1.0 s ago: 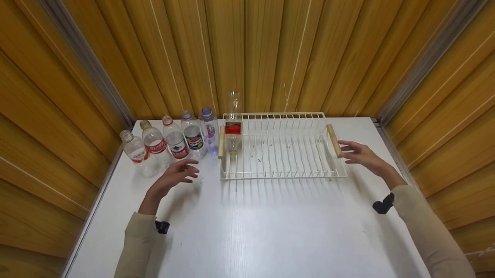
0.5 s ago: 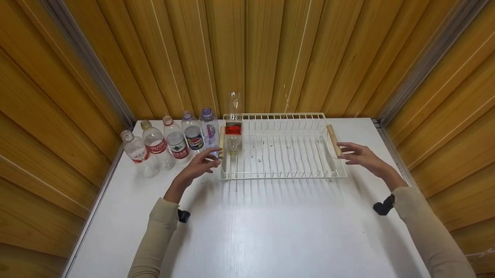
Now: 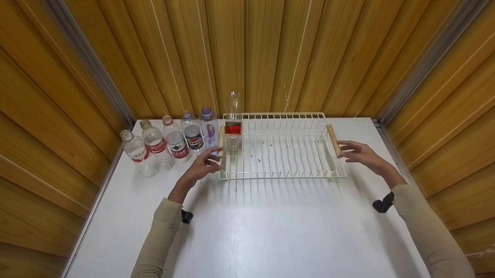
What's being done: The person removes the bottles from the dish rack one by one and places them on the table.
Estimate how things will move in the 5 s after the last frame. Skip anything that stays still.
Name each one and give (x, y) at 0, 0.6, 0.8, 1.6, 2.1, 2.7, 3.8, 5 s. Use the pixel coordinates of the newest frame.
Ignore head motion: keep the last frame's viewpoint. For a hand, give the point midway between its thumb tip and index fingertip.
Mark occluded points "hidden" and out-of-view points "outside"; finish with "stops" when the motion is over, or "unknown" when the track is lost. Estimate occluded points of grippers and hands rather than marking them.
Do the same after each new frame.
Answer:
clear plastic bottle with red label and yellow neck ring: (234, 127) (234, 127) (234, 127) (234, 127) (234, 127) (234, 125) (247, 117) (283, 132)
right hand: (344, 150) (330, 134) (317, 133) (258, 138) (245, 141) (239, 137) (257, 129) (303, 142)

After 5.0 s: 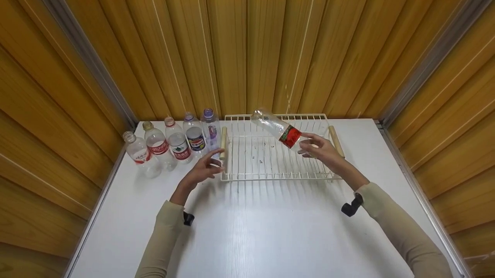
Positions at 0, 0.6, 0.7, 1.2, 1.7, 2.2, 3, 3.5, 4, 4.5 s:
clear plastic bottle with red label and yellow neck ring: (285, 133) (279, 156) (278, 158) (273, 165) (268, 167) (241, 156) (190, 148) (174, 159) (149, 172) (126, 176)
left hand: (227, 162) (227, 158) (229, 156) (256, 171) (253, 173) (228, 167) (196, 169) (181, 173) (160, 182) (137, 185)
right hand: (305, 143) (303, 155) (302, 157) (297, 161) (304, 158) (334, 147) (346, 151) stops

